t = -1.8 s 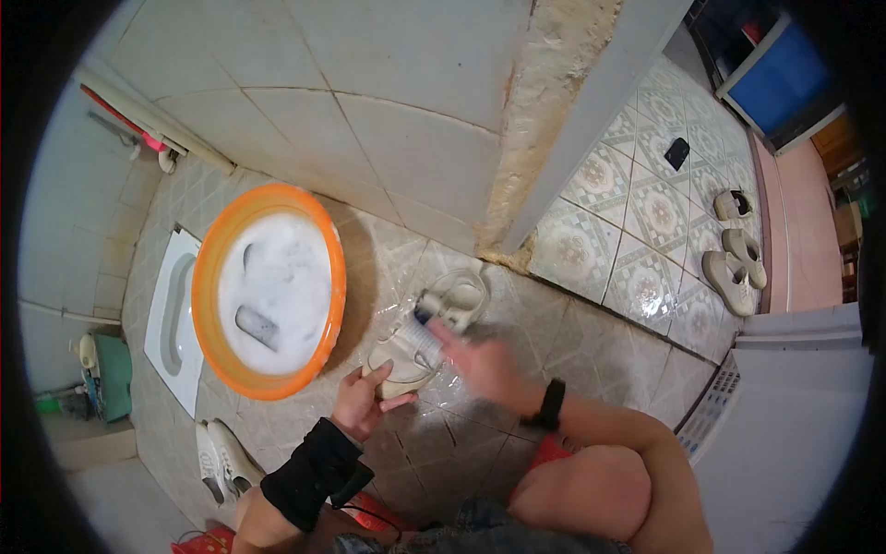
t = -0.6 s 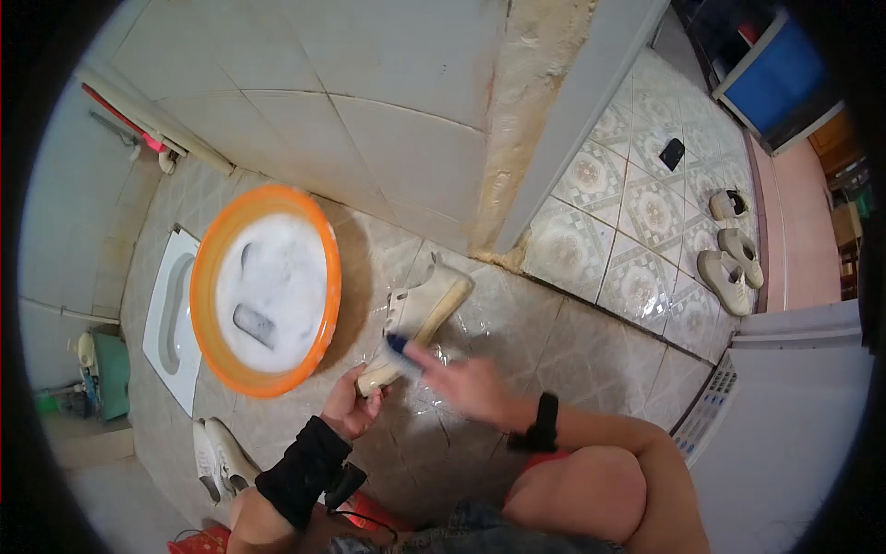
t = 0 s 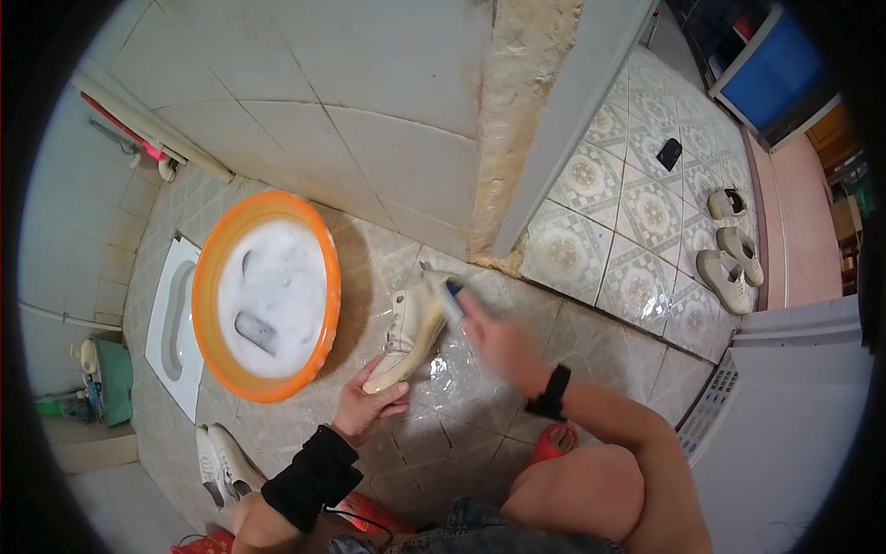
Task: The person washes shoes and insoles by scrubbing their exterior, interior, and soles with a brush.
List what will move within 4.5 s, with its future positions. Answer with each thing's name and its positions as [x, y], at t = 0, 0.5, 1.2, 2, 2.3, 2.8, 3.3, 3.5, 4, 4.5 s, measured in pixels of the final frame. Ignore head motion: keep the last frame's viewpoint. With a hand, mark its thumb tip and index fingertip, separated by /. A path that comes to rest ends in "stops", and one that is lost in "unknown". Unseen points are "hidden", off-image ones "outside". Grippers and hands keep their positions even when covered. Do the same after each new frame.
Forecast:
white sneaker: [413, 330] [408, 324] [415, 326] [417, 339] [416, 346] [420, 339] [417, 326] [410, 330] [404, 346] [397, 342]
blue scrub brush: [454, 298] [389, 351] [399, 350] [462, 298] [443, 317] [467, 301] [411, 363] [480, 283] [440, 291] [384, 339]
left hand: [395, 377]/[391, 358] [394, 388]/[382, 370] [389, 394]/[373, 368] [375, 401]/[378, 368] [376, 403]/[378, 369] [376, 399]/[376, 364] [382, 393]/[375, 363] [398, 388]/[382, 369] [392, 386]/[400, 384] [378, 386]/[387, 388]
right hand: [468, 326]/[467, 294] [417, 377]/[402, 341] [425, 375]/[411, 343] [467, 324]/[460, 292] [456, 354]/[447, 323] [471, 328]/[464, 295] [435, 380]/[423, 345] [481, 316]/[477, 284] [450, 315]/[445, 283] [413, 357]/[400, 318]

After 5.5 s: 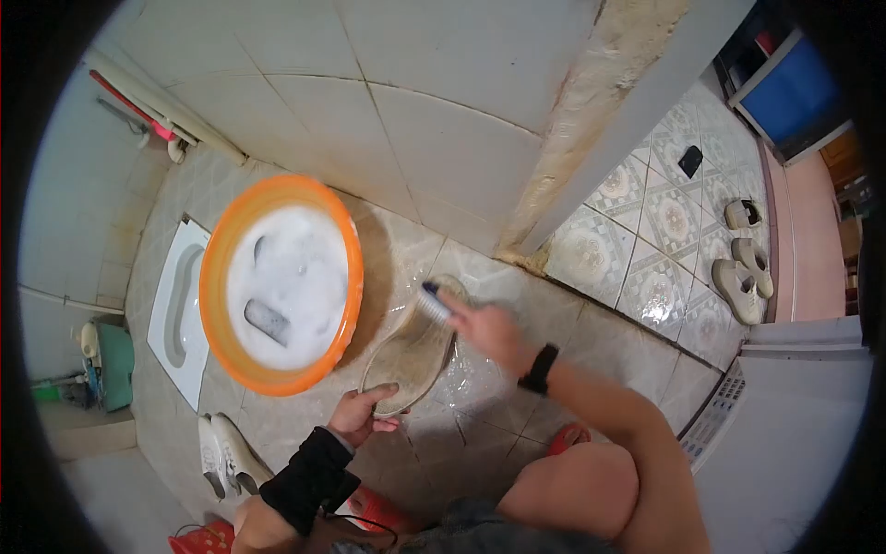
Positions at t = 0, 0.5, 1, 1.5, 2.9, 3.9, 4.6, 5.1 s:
white sneaker: [413, 350] [415, 346] [416, 343] [416, 327] [404, 331] [388, 334] [364, 340] [382, 326]
blue scrub brush: [436, 301] [452, 281] [395, 362] [400, 375] [416, 300] [398, 277] [288, 321] [407, 267]
left hand: [393, 389]/[399, 392] [396, 388]/[400, 388] [386, 386]/[395, 389] [364, 362]/[389, 384] [361, 364]/[378, 375] [382, 383]/[355, 355] [370, 378]/[367, 370] [374, 385]/[353, 343]
right hand: [451, 324]/[446, 291] [463, 299]/[461, 266] [429, 380]/[416, 345] [427, 395]/[409, 363] [437, 326]/[433, 292] [416, 297]/[405, 259] [299, 313]/[302, 319] [421, 291]/[412, 258]

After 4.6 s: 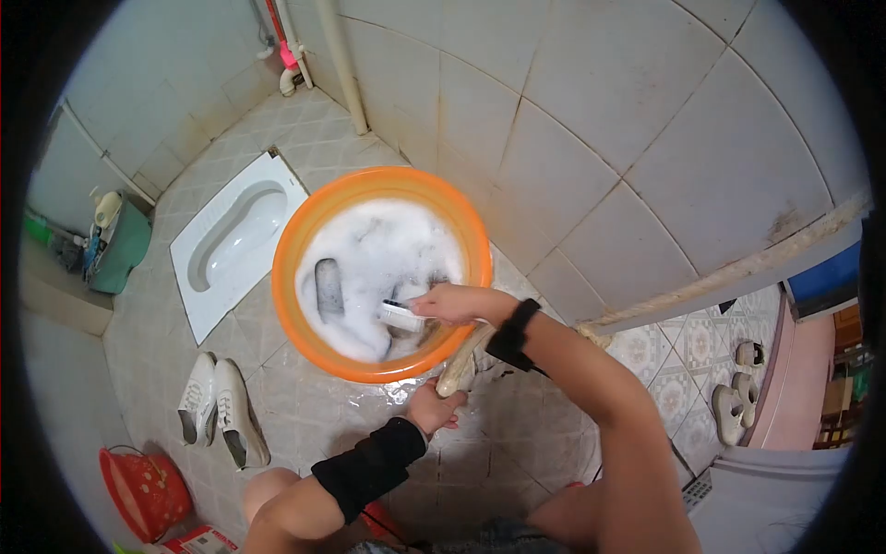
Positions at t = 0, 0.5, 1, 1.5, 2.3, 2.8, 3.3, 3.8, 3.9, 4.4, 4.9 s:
white sneaker: [468, 359] [499, 354] [518, 343] [519, 362] [521, 361] [527, 361] [520, 372] [536, 369] [537, 373] [527, 380] [524, 376]
blue scrub brush: [403, 314] [537, 313] [494, 381] [548, 333] [549, 340] [507, 368] [548, 348] [525, 372] [514, 381] [556, 358] [568, 363]
left hand: [467, 394]/[454, 386] [471, 402]/[466, 359] [478, 396]/[475, 356] [482, 410]/[484, 366] [479, 412]/[482, 371] [493, 406]/[485, 383] [499, 406]/[489, 389] [503, 407]/[491, 393] [503, 409]/[491, 396] [504, 402]/[492, 395] [501, 395]/[490, 392]
right hand: [423, 312]/[414, 318] [541, 336]/[543, 308] [529, 396]/[526, 366] [552, 362]/[556, 332] [555, 369]/[559, 338] [521, 395]/[527, 363] [551, 369]/[556, 342] [539, 401]/[541, 367] [526, 407]/[530, 375] [557, 379]/[565, 352] [566, 396]/[573, 365]

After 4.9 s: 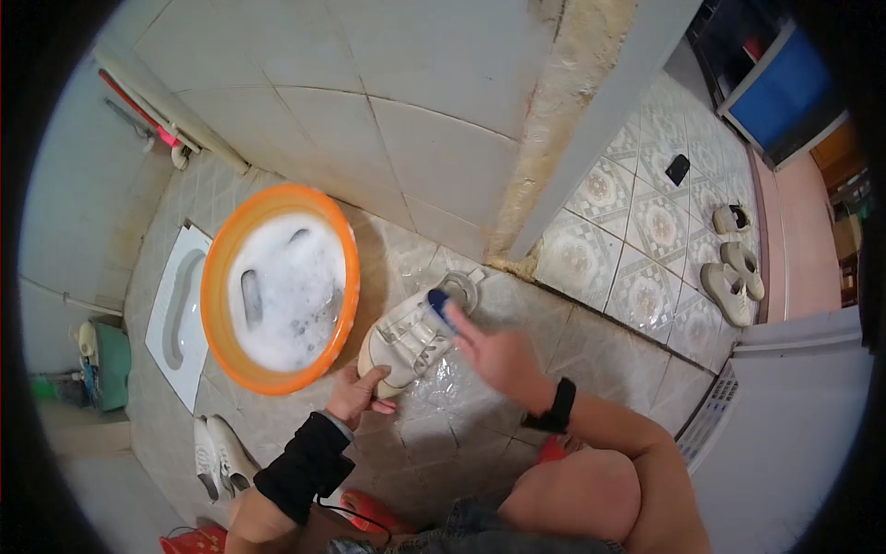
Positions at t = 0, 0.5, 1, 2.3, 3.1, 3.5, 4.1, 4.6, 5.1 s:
white sneaker: [414, 338] [419, 340] [433, 330] [458, 336] [465, 336] [457, 318] [450, 311] [448, 300] [449, 311]
blue scrub brush: [444, 310] [460, 307] [470, 324] [477, 320] [452, 368] [468, 335] [445, 344] [464, 338] [465, 346]
left hand: [387, 367]/[388, 365] [394, 380]/[396, 376] [423, 354]/[432, 324] [435, 342]/[440, 354] [428, 335]/[444, 344] [419, 320]/[437, 327] [420, 325]/[441, 331] [408, 314]/[435, 319] [409, 327]/[437, 332]
right hand: [457, 348]/[450, 310] [470, 329]/[470, 299] [483, 345]/[483, 318] [486, 347]/[486, 313] [471, 394]/[456, 365] [482, 365]/[476, 327] [464, 374]/[454, 339] [476, 366]/[468, 332] [479, 371]/[469, 336]

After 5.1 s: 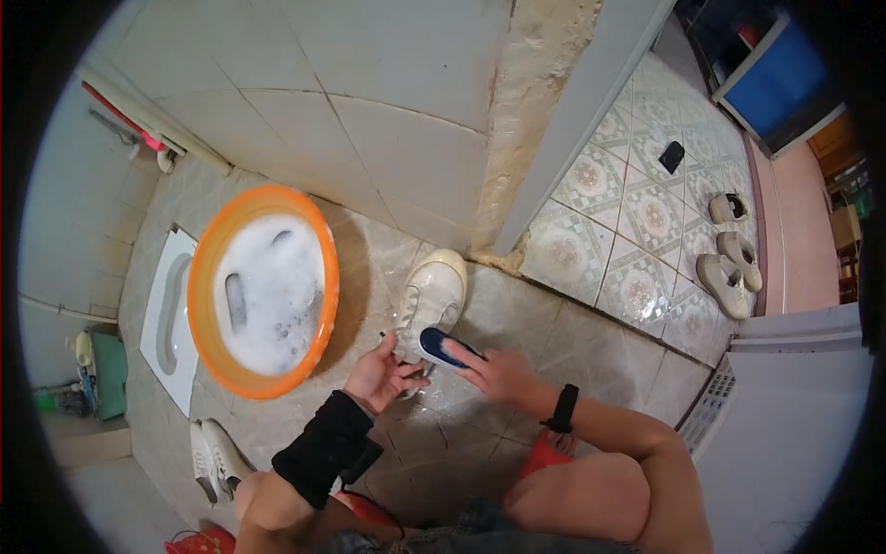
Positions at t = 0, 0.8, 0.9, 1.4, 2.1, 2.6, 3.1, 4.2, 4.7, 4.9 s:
white sneaker: [429, 312] [410, 296] [419, 299] [415, 316] [419, 343] [404, 349] [419, 348] [419, 343] [424, 352] [415, 349]
blue scrub brush: [446, 349] [452, 350] [411, 342] [435, 340] [461, 313] [441, 328] [453, 326] [394, 364] [456, 292] [421, 323]
left hand: [388, 329]/[418, 334] [373, 323]/[406, 327] [380, 323]/[409, 330] [376, 332]/[400, 344] [408, 370]/[400, 365] [364, 367]/[382, 379] [400, 366]/[427, 377] [393, 392]/[391, 364] [405, 381]/[394, 373] [397, 385]/[397, 381]
right hand: [462, 374]/[449, 339] [468, 378]/[455, 346] [441, 368]/[426, 333] [454, 371]/[441, 338] [473, 334]/[467, 302] [457, 351]/[449, 324] [464, 342]/[464, 318] [432, 379]/[424, 345] [468, 321]/[467, 290] [443, 355]/[433, 324]

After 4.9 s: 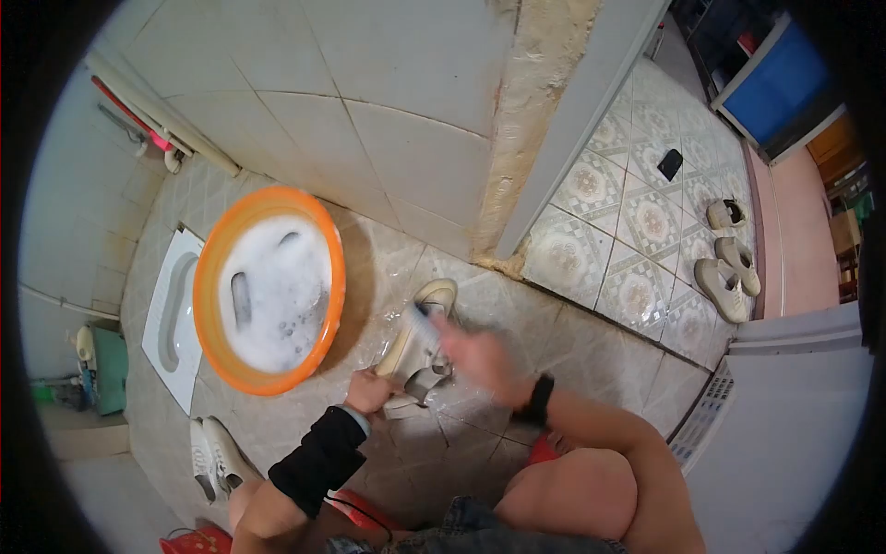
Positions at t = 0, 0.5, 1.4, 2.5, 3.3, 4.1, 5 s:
white sneaker: [418, 348] [413, 349] [410, 359] [411, 370] [410, 371] [416, 368] [412, 378]
blue scrub brush: [425, 321] [410, 317] [459, 313] [484, 308] [437, 335] [492, 314] [425, 349]
left hand: [400, 382]/[400, 379] [394, 384]/[387, 379] [376, 397]/[372, 376] [378, 399]/[375, 386] stops
right hand: [445, 352]/[436, 322] [433, 346]/[425, 313] [466, 302]/[479, 312] [490, 293]/[502, 305] [450, 327]/[460, 329] [499, 310]/[505, 315] [441, 340]/[450, 341]

